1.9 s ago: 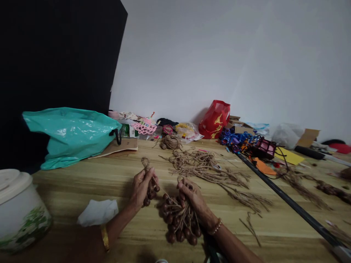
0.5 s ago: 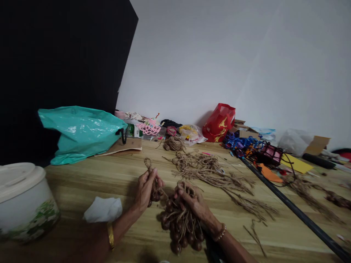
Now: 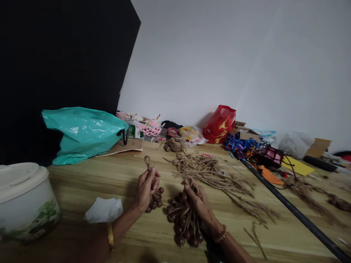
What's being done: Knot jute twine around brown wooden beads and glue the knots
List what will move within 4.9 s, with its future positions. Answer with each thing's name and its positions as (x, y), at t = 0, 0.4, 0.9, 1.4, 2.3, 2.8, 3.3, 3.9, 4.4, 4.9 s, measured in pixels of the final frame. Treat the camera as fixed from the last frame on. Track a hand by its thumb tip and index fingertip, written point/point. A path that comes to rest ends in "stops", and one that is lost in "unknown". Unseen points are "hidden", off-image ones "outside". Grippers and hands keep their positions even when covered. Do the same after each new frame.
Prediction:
bunch of brown wooden beads on jute twine: (155, 198) (161, 218) (160, 226) (161, 222) (164, 217) (164, 206) (164, 210) (158, 201) (158, 203) (159, 207)
bunch of brown wooden beads on jute twine: (185, 217) (183, 224) (180, 227) (182, 217) (188, 203) (192, 195) (186, 201) (188, 199) (185, 201) (179, 205)
left hand: (157, 168)/(158, 177) (182, 201)/(177, 196) (182, 203)/(184, 201) unknown
right hand: (186, 186)/(183, 190) (182, 190)/(178, 186) (175, 198)/(175, 184) (181, 194)/(182, 196) (192, 180)/(196, 189) (198, 176)/(200, 185) (187, 181)/(189, 191) (191, 179)/(195, 188) (185, 186)/(187, 197) (185, 200)/(181, 194)

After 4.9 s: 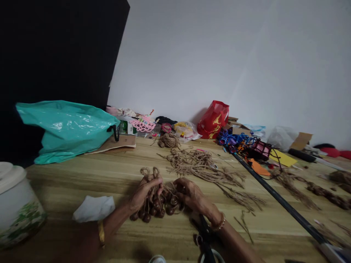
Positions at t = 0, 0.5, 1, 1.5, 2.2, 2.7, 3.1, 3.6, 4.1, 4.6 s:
left hand: (164, 179)/(160, 189) (165, 178)/(159, 192) (154, 174)/(147, 156) (171, 197)/(172, 196) (170, 192)/(171, 190) (168, 188)/(170, 186) (171, 187)/(172, 189) (170, 192)/(169, 191) (167, 187)/(167, 185) (167, 187)/(168, 186)
right hand: (179, 194)/(174, 188) (170, 205)/(167, 207) (171, 189)/(171, 199) (173, 186)/(173, 197) (172, 191)/(172, 197) (178, 184)/(174, 178) (171, 186)/(166, 185) (171, 188)/(170, 185) (195, 235)/(193, 232) (200, 237)/(194, 238)

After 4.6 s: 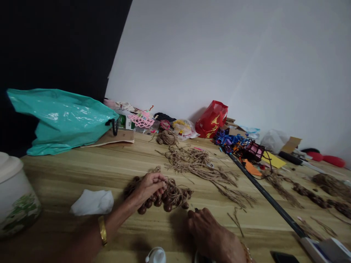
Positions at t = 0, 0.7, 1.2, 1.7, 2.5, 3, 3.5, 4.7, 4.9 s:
small white glue bottle with yellow-green label: (157, 256) (157, 256) (157, 256) (157, 256) (157, 256) (161, 231) (164, 212) (182, 170) (182, 171)
small brown wooden bead: (164, 184) (165, 182) (166, 182) (167, 183) (166, 186) (168, 184) (163, 181) (160, 178) (160, 178)
left hand: (166, 183)/(166, 183) (166, 182)/(166, 180) (168, 181)/(166, 180) (169, 181)/(166, 181) (171, 184)/(165, 183) (170, 182)/(166, 181) (166, 180)/(165, 178) (163, 174)/(163, 175) (163, 174)/(163, 175)
right hand: (196, 231)/(190, 232) (171, 184)/(164, 184) (168, 187)/(168, 184) (170, 188)/(168, 185) (172, 218)/(167, 219) (160, 253)/(160, 251) (164, 224)/(157, 212) (183, 171)/(182, 168) (182, 173)/(183, 169)

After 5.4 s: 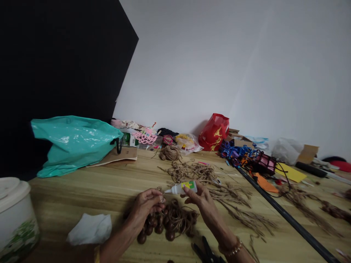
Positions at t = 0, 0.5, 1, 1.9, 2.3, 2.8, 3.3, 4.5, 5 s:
small white glue bottle with yellow-green label: (184, 188) (182, 191) (180, 192) (181, 192) (178, 195) (177, 199) (178, 199) (180, 197) (181, 195)
right hand: (185, 187)/(185, 189) (180, 196)/(183, 192) (177, 196)/(181, 192) (177, 197)/(180, 189) (174, 202)/(176, 194) (173, 206)/(174, 198) (177, 207)/(177, 198) (177, 204)/(179, 196) (178, 202)/(180, 195)

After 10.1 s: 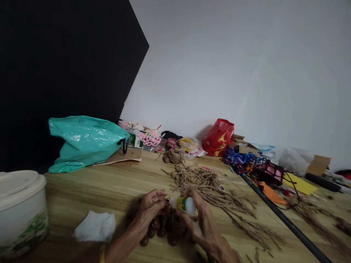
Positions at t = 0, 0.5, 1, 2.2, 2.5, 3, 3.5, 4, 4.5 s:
small white glue bottle with yellow-green label: (183, 203) (185, 202) (185, 201) (186, 200) (189, 196) (191, 194) (189, 196) (184, 200) (184, 200)
right hand: (180, 211)/(182, 205) (181, 209)/(184, 203) (181, 208)/(184, 201) (183, 208)/(185, 200) (185, 200)/(188, 197) (187, 196)/(191, 197) (184, 200)/(187, 198) (180, 205)/(182, 200) (181, 206)/(183, 201)

